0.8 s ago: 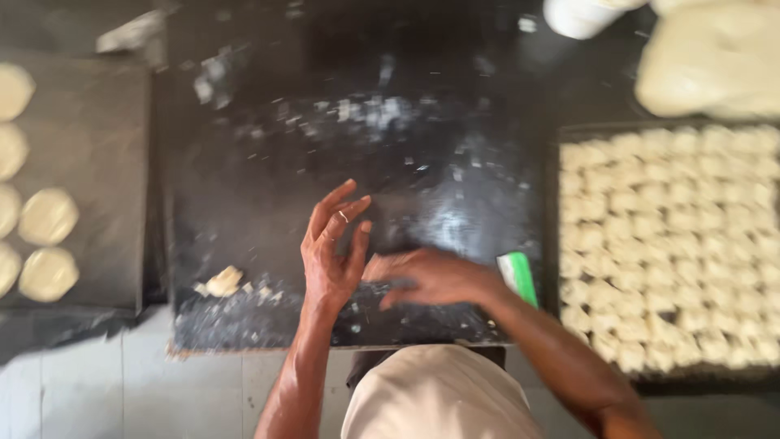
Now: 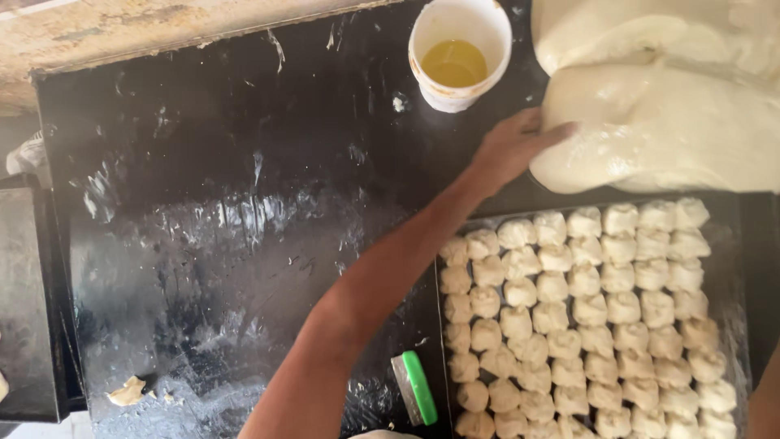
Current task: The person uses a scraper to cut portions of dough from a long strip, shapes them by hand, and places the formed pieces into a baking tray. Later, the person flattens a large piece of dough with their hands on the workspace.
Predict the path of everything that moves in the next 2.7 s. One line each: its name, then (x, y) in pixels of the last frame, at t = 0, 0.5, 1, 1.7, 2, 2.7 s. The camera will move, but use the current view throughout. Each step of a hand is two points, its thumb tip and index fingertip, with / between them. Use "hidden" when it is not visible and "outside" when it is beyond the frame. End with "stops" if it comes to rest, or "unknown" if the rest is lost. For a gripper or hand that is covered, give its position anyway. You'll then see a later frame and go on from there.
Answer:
large piece of pale dough: (658, 129) (618, 157) (93, 371) (109, 317) (171, 316) (147, 333)
left hand: (572, 131)/(546, 119) (579, 145)/(589, 125) (86, 381)/(56, 303) (200, 330)/(172, 288) (242, 363)/(212, 283) (131, 425)/(127, 382)
right hand: (635, 81)/(645, 58) (609, 62)/(623, 30) (356, 270)/(341, 218) (183, 336)/(197, 276) (210, 338)/(222, 269) (374, 34)/(431, 48)

